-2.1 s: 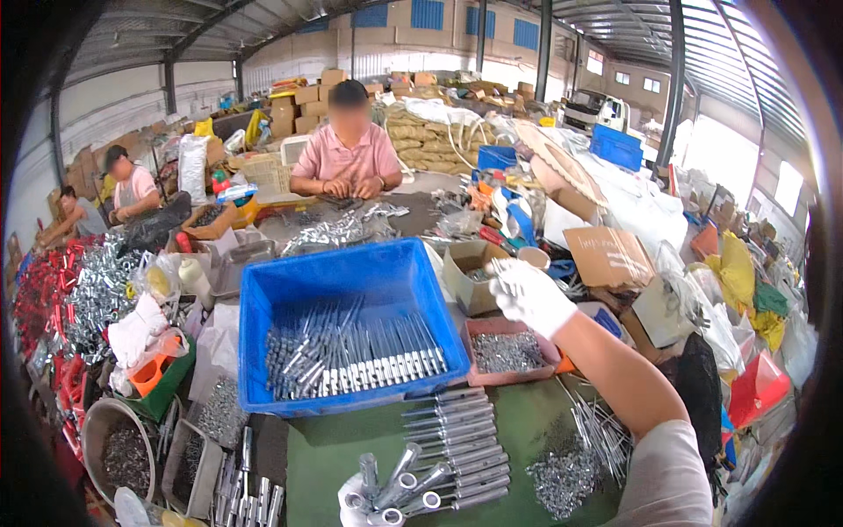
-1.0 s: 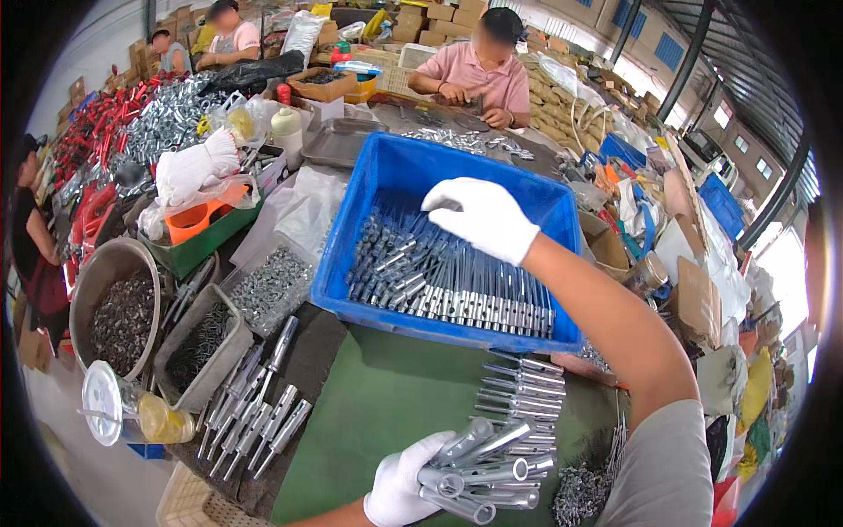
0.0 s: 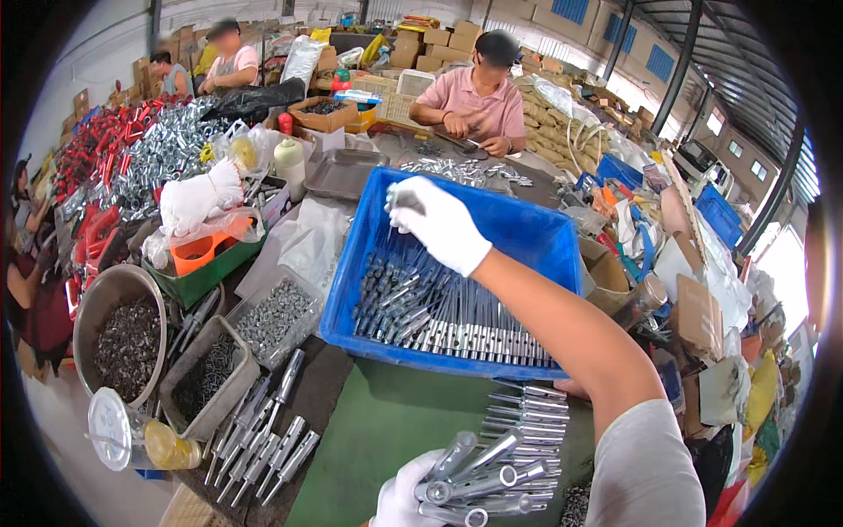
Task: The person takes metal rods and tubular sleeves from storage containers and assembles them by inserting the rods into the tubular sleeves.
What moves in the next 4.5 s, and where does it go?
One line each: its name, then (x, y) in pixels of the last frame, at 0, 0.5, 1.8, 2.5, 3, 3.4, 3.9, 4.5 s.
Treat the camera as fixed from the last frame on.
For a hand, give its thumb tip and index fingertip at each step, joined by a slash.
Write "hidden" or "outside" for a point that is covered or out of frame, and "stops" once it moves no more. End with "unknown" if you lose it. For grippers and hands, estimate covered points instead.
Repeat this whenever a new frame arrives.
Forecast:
bundle of metal tubular sleeves: (468, 484) (453, 469) (434, 461) (437, 469) (463, 486) (452, 481) (427, 453) (422, 446)
metal rod with cylindrical head: (396, 221) (486, 265) (494, 474) (485, 503) hidden hidden hidden hidden
metal rod with cylindrical head: hidden hidden hidden hidden hidden (457, 330) (512, 299) (506, 452)
left hand: (451, 487)/(439, 454) (451, 483)/(417, 442) (438, 465)/(429, 428) (466, 487)/(433, 443) (465, 506)/(441, 456) (461, 498)/(427, 454) (435, 463)/(408, 434) (422, 447)/(410, 425)
right hand: (398, 218)/(392, 205) (522, 237)/(493, 218) (496, 478)/(472, 441) (480, 510)/(467, 503) (517, 419)/(504, 390) (477, 340)/(459, 334) (518, 315)/(511, 289) (493, 473)/(492, 423)

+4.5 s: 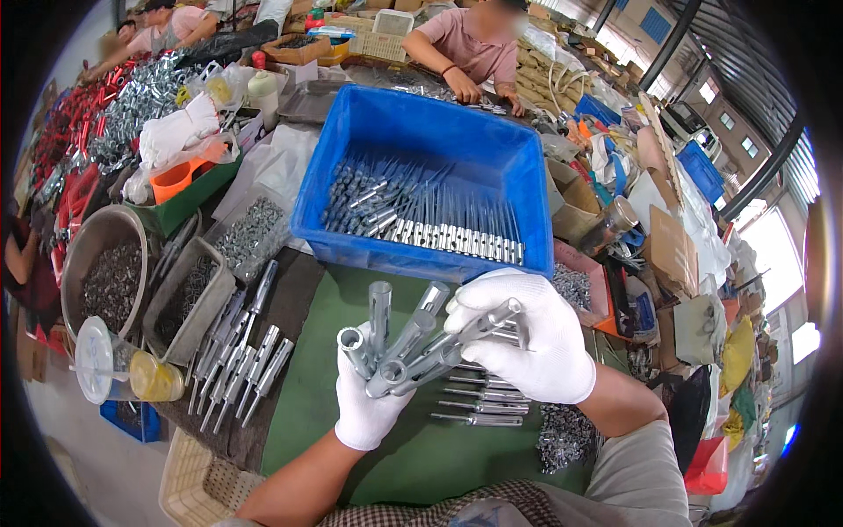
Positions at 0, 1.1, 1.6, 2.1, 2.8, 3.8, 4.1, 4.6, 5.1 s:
bundle of metal tubular sleeves: (395, 349) (442, 405) (471, 455) (541, 375) (522, 361) (501, 398) stops
left hand: (395, 349)/(383, 326) (460, 424)/(449, 390) (481, 476)/(487, 445) (506, 388)/(539, 358) (512, 384)/(544, 323) (466, 446)/(504, 429) (495, 453)/(531, 433) (452, 522)/(474, 509) outside
right hand: (460, 356)/(455, 295) (461, 492)/(554, 363) (477, 488)/(537, 425) (552, 383)/(555, 356) (560, 339)/(541, 315) (628, 442)/(639, 432) (622, 441)/(631, 429) outside outside

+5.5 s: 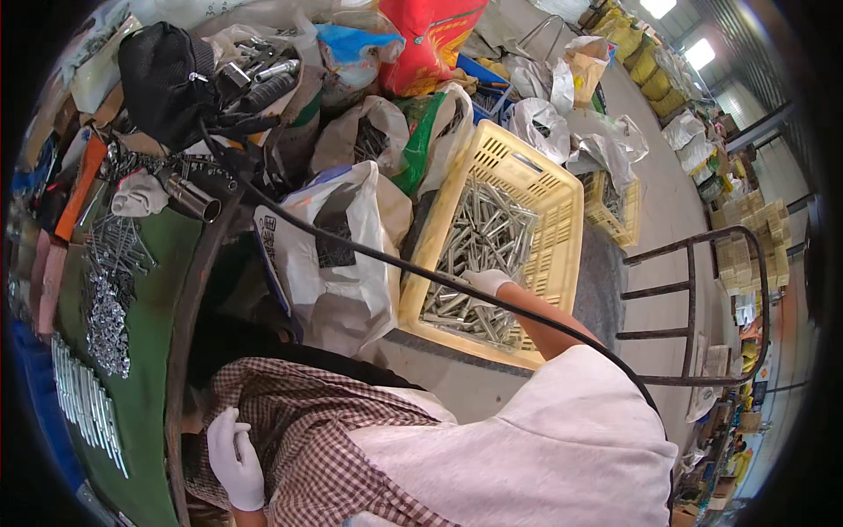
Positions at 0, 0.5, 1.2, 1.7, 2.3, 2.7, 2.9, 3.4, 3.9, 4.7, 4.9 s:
bundle of metal tubular sleeves: (468, 282) (520, 252) (199, 432) (240, 493) (253, 487) (256, 473) (255, 472) (253, 461) (256, 450) outside (147, 498)
metal tubular sleeve: hidden hidden (254, 438) (185, 439) (486, 235) hidden hidden hidden hidden hidden hidden
small handful of metal sleeves: hidden hidden hidden hidden hidden hidden (472, 230) (496, 205) (262, 431) hidden hidden
left hand: (238, 435)/(231, 412) (250, 410)/(249, 386) (191, 436)/(171, 409) (224, 490)/(222, 466) (234, 489)/(212, 455) (245, 474)/(230, 440) (246, 470)/(232, 438) (246, 457)/(237, 428) (227, 455)/(234, 416) (141, 502)/(117, 479) (167, 476)/(143, 466)
right hand: (472, 304)/(465, 278) (529, 273)/(533, 262) (251, 459)/(215, 414) (194, 461)/(171, 451) (466, 221)/(454, 217) (451, 260)/(450, 255) (468, 216)/(464, 218) (484, 219)/(486, 204) (227, 435)/(230, 425) unknown

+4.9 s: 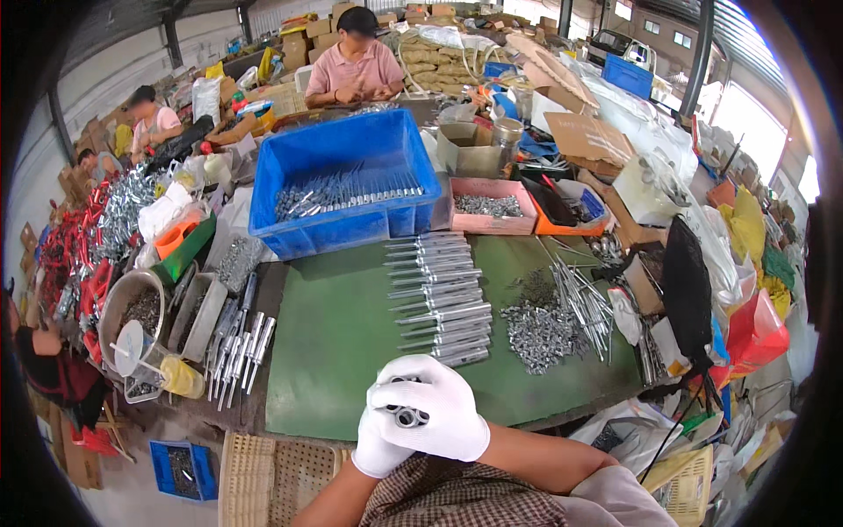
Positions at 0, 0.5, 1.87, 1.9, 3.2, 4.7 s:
bundle of metal tubular sleeves: (406, 408) (374, 324) (339, 287) (343, 288) (413, 342) (366, 322)
left hand: (424, 417)/(413, 386) (352, 308)/(382, 301) (296, 281)/(319, 282) (297, 283)/(321, 283) (403, 348)/(385, 310) (326, 300)/(338, 295)
right hand: (386, 414)/(379, 401) (381, 353)/(366, 236) (356, 187)/(350, 183) (346, 178)/(339, 172) (385, 247)/(343, 221) (360, 196)/(348, 164)

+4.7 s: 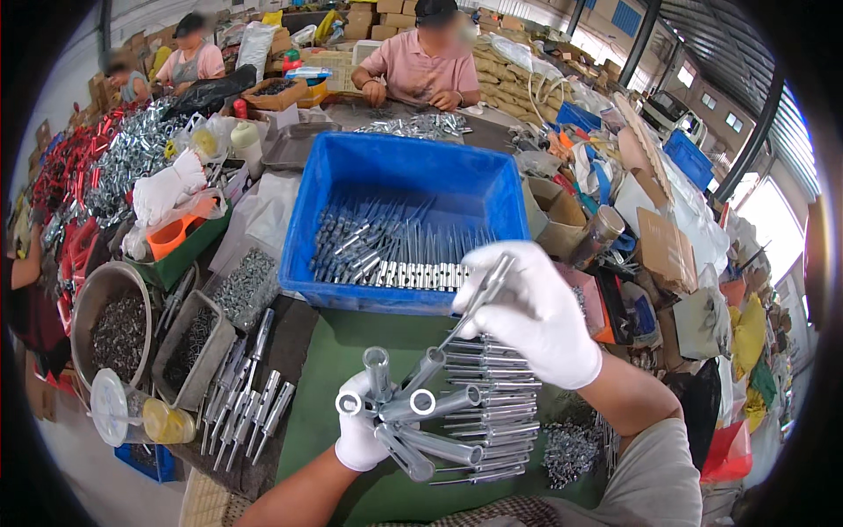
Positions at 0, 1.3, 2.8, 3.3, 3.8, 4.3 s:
bundle of metal tubular sleeves: (406, 415) (431, 427) (407, 391) (408, 405) (406, 402) (419, 409)
metal rod with cylindrical head: hidden (436, 269) (522, 273) (437, 370) (437, 375) (458, 387)
left hand: (362, 381)/(375, 370) (422, 427)/(409, 392) (356, 370)/(379, 363) (358, 365)/(395, 378) (355, 366)/(398, 372) (374, 378)/(401, 395)
right hand: (475, 320)/(467, 258) (464, 277)/(440, 272) (544, 257)/(530, 219) (438, 389)/(427, 355) (439, 388)/(433, 359) (450, 410)/(442, 381)

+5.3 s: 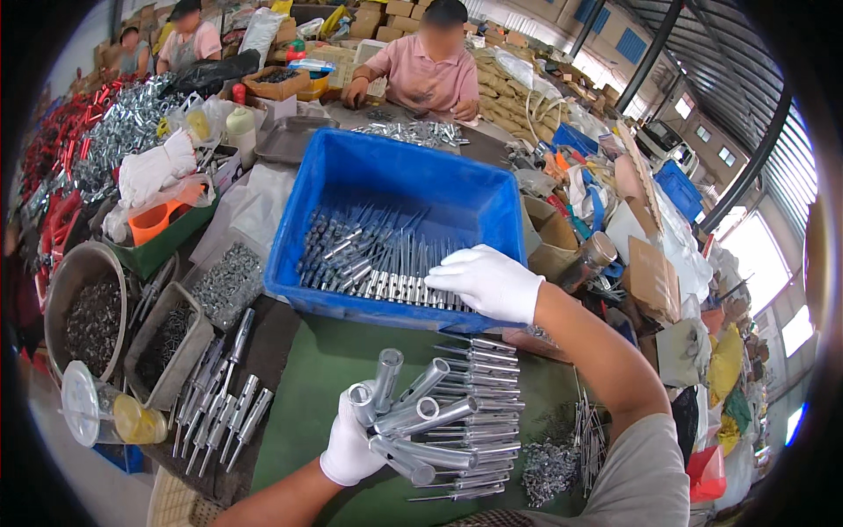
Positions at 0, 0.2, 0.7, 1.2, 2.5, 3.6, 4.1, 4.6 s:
bundle of metal tubular sleeves: (411, 422) (413, 417) (421, 411) (432, 431) (440, 454) (364, 389) (349, 381) (351, 376)
metal rod with cylindrical head: (435, 282) (432, 283) (510, 289) (442, 397) hidden hidden hidden hidden
metal rod with cylindrical head: hidden hidden hidden hidden hidden (581, 341) (432, 403) (429, 408)
left hand: (366, 412)/(380, 408) (365, 402)/(381, 404) (414, 427)/(381, 381) (429, 435)/(405, 390) (420, 457)/(415, 436) (400, 417)/(352, 369) (389, 412)/(359, 369) (390, 414)/(362, 367)
right hand: (459, 290)/(435, 281) (457, 286)/(437, 286) (514, 297)/(520, 205) (442, 407)/(404, 359) (475, 307)/(446, 289) (590, 351)/(604, 277) (426, 417)/(421, 388) (425, 422)/(417, 400)

